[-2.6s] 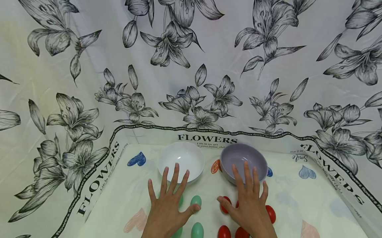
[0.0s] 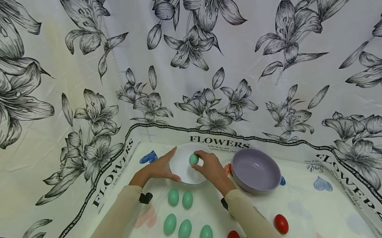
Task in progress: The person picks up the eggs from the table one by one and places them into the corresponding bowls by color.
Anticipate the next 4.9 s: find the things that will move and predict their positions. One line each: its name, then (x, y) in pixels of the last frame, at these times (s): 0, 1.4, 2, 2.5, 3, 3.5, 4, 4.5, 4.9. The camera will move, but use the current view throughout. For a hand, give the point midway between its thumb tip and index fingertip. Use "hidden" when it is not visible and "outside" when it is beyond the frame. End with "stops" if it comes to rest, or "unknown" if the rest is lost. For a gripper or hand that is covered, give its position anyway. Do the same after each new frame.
mint green egg: (207, 233) (207, 233) (207, 233) (206, 210) (206, 189) (205, 170) (202, 160) (201, 161) (198, 161)
right hand: (189, 160) (184, 160) (196, 174) unknown

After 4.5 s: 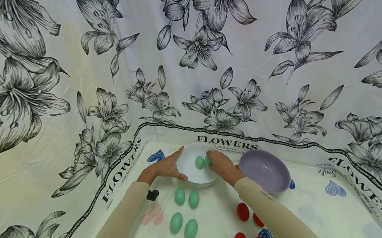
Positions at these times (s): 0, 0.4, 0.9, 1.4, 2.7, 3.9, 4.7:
mint green egg: (194, 199) (194, 199) (194, 199) (194, 199) (194, 199) (195, 200) (211, 164)
right hand: (203, 162) (201, 163) (199, 162) (200, 162) (187, 198) (188, 204) (205, 167)

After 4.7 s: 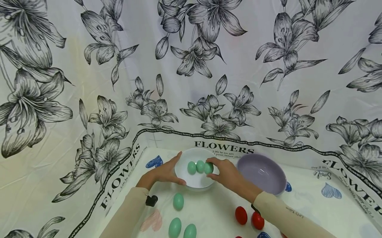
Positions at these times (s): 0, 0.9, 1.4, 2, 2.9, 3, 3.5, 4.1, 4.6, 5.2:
mint green egg: (190, 232) (190, 232) (190, 232) (190, 232) (190, 232) (190, 232) (190, 233) (190, 223) (197, 180) (195, 175)
right hand: (202, 171) (203, 166) (202, 168) (202, 169) (188, 192) (186, 205) outside (184, 227) (192, 182) (191, 178)

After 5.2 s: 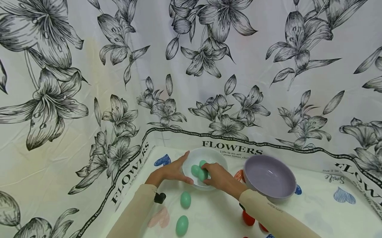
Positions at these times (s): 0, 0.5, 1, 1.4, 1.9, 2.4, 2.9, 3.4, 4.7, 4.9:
mint green egg: (182, 226) (182, 226) (182, 226) (182, 226) (182, 226) (182, 226) (181, 225) (183, 226) (212, 175) (211, 177)
right hand: (198, 177) (196, 179) (195, 180) (196, 180) (195, 176) (175, 216) (174, 228) (176, 229) (207, 177) (206, 180)

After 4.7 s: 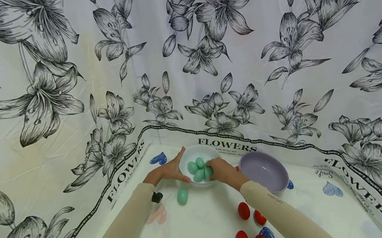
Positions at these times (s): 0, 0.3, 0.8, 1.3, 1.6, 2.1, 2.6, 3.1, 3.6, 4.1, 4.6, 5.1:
mint green egg: (182, 196) (182, 196) (182, 196) (182, 196) (182, 196) (182, 196) (183, 196) (183, 197) (183, 196) (200, 157) (195, 154) (192, 157)
right hand: (204, 174) (202, 177) (200, 180) (196, 177) (187, 173) (174, 204) (177, 200) (177, 201) (177, 199) (194, 160) (189, 155) (188, 158)

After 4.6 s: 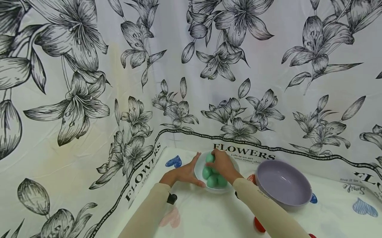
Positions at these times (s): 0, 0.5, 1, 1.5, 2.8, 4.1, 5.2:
red egg: (259, 225) (259, 225) (259, 225) (259, 225) (259, 225) (259, 225) (265, 209)
left hand: (198, 167) (199, 167) (200, 168) (199, 168) (199, 168) (254, 208) (267, 209)
right hand: (205, 159) (203, 162) (203, 166) (212, 159) (299, 189) (296, 188) (296, 187)

